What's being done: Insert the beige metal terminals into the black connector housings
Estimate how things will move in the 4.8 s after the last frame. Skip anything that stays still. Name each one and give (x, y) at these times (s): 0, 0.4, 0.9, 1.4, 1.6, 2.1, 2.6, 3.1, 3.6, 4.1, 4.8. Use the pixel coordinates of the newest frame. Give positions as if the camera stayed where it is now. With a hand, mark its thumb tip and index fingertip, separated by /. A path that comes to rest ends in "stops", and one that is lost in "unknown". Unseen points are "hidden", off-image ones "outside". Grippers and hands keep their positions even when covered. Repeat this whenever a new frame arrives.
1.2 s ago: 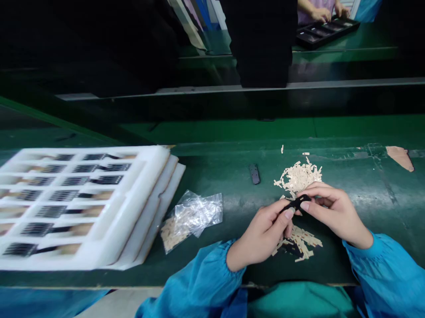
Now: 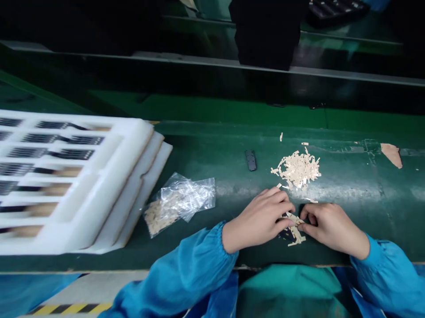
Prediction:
small beige-backed terminal strip: hidden hidden hidden hidden hidden (283, 188) (294, 195) (295, 192) (295, 198) (293, 189) (294, 193)
left hand: (296, 221)/(292, 217) (299, 226)/(296, 221) (296, 199)/(297, 199) (288, 210)/(298, 198) (294, 217)/(293, 211) (284, 196)/(288, 196) (291, 187)/(291, 191) (290, 195)/(297, 194) (284, 184)/(286, 188) (288, 191)/(290, 193) (291, 198)/(295, 199)
right hand: (304, 226)/(304, 223) (302, 220)/(304, 231) (300, 203)/(296, 208) (317, 172)/(314, 177) (315, 176)/(313, 181) (309, 174)/(308, 179) (294, 198)/(295, 208) (298, 195)/(299, 206) (299, 200)/(302, 211) (300, 191)/(300, 197) (299, 195)/(296, 202)

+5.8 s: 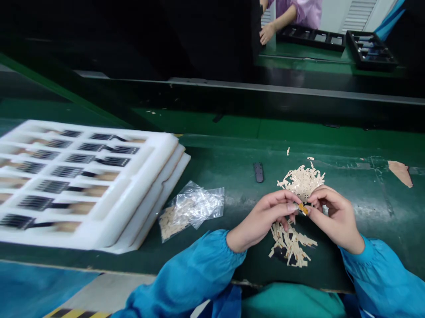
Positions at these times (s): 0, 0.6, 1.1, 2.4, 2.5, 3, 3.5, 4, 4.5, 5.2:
black connector housing: (258, 172) (258, 172) (258, 172) (258, 172) (258, 172) (258, 172) (256, 169) (300, 198) (296, 201) (298, 204)
small beige-backed terminal strip: (302, 208) (305, 209) (301, 207) (300, 205) (301, 205) (307, 208) (306, 208) (303, 205) (305, 204) (303, 199)
left hand: (298, 207)/(300, 206) (296, 209)/(307, 207) (300, 213)/(302, 214) (300, 210)/(298, 213) (300, 211)/(299, 214) (285, 187)/(283, 187) (254, 172)/(251, 176) (297, 204)/(300, 185) (296, 215)/(298, 189) (295, 217)/(300, 191)

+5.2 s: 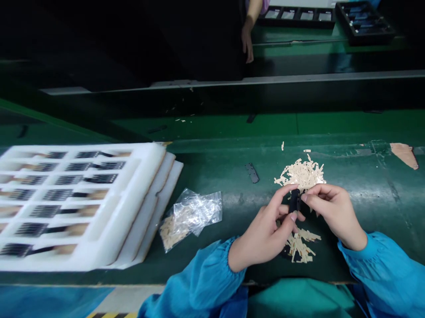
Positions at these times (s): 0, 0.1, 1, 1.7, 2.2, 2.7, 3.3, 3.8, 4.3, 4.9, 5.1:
black connector housing: (295, 201) (295, 201) (298, 202) (298, 201) (299, 201) (299, 202) (300, 203) (299, 205) (297, 209) (298, 216) (299, 227)
left hand: (294, 215)/(297, 187) (294, 215)/(297, 187) (296, 216)/(298, 189) (296, 216)/(298, 189) (297, 217)/(297, 190) (299, 217)/(297, 190) (296, 218)/(298, 189) (295, 203)/(288, 221) (295, 204)/(290, 220) (298, 210)/(289, 223) (296, 221)/(286, 232)
right hand: (303, 197)/(305, 202) (302, 197)/(305, 202) (300, 199)/(304, 201) (301, 199)/(305, 201) (298, 204)/(304, 209) (299, 203)/(306, 209) (299, 201)/(305, 206) (296, 206)/(301, 206) (298, 209)/(306, 202) (304, 201)/(309, 203) (303, 208)/(297, 201)

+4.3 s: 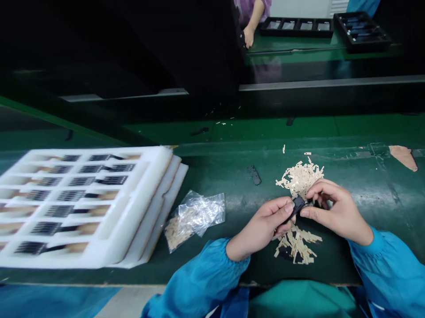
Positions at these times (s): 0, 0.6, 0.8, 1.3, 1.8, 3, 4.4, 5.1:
black connector housing: (296, 206) (298, 212) (298, 221) (303, 206) (354, 124) stops
small beige-backed terminal strip: hidden hidden hidden hidden (285, 195) (295, 204) stops
left hand: (296, 204)/(291, 221) (298, 210)/(290, 223) (297, 220)/(287, 232) (299, 207)/(300, 226) (285, 197)/(287, 195) (292, 201)/(294, 206) (296, 205)/(293, 208) (294, 211)/(298, 213)
right hand: (298, 210)/(306, 203) (304, 202)/(309, 203) (303, 209)/(297, 202) (303, 208)/(302, 208) (313, 192)/(310, 187) (299, 207)/(296, 212) (304, 208)/(302, 213) (303, 208)/(298, 216)

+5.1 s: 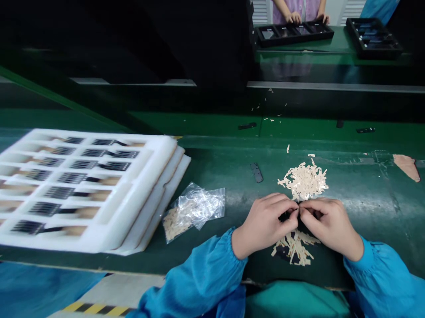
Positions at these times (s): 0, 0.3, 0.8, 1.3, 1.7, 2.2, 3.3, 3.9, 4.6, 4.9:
black connector housing: (256, 172) (256, 172) (256, 172) (256, 172) (256, 172) (256, 172) (256, 172) (257, 173) (292, 194) (293, 196)
left hand: (295, 212)/(299, 214) (293, 208)/(296, 210) (295, 211)/(299, 213) (295, 200)/(289, 201) (299, 208)/(302, 206) (300, 209)/(300, 210) (305, 208)/(297, 214) (258, 180)/(255, 178) (305, 203)/(299, 198) (296, 192)/(297, 203)
right hand: (304, 210)/(298, 217) (309, 204)/(303, 208) (305, 209)/(300, 216) (300, 207)/(299, 198) (305, 204)/(308, 208) (304, 203)/(306, 205) (300, 213)/(302, 214) (302, 210)/(304, 213) (299, 210)/(301, 214) (303, 204)/(305, 211)

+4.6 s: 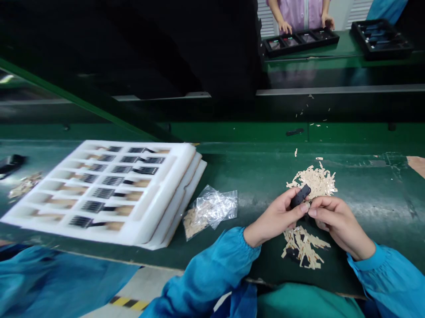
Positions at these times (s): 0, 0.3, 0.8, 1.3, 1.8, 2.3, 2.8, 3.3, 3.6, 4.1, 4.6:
black connector housing: (300, 196) (302, 198) (305, 202) stops
left hand: (313, 205)/(308, 200) (304, 194)/(305, 205) (308, 212)/(309, 189) (305, 221)/(310, 187) stops
right hand: (307, 212)/(310, 216) (311, 206)/(313, 212) (314, 201)/(316, 206) (311, 201)/(312, 206) (311, 201)/(312, 206) (311, 203)/(312, 207) (311, 205)/(313, 208) (311, 205)/(313, 208) (311, 203)/(315, 204) (309, 206)/(313, 211) (309, 207)/(312, 213)

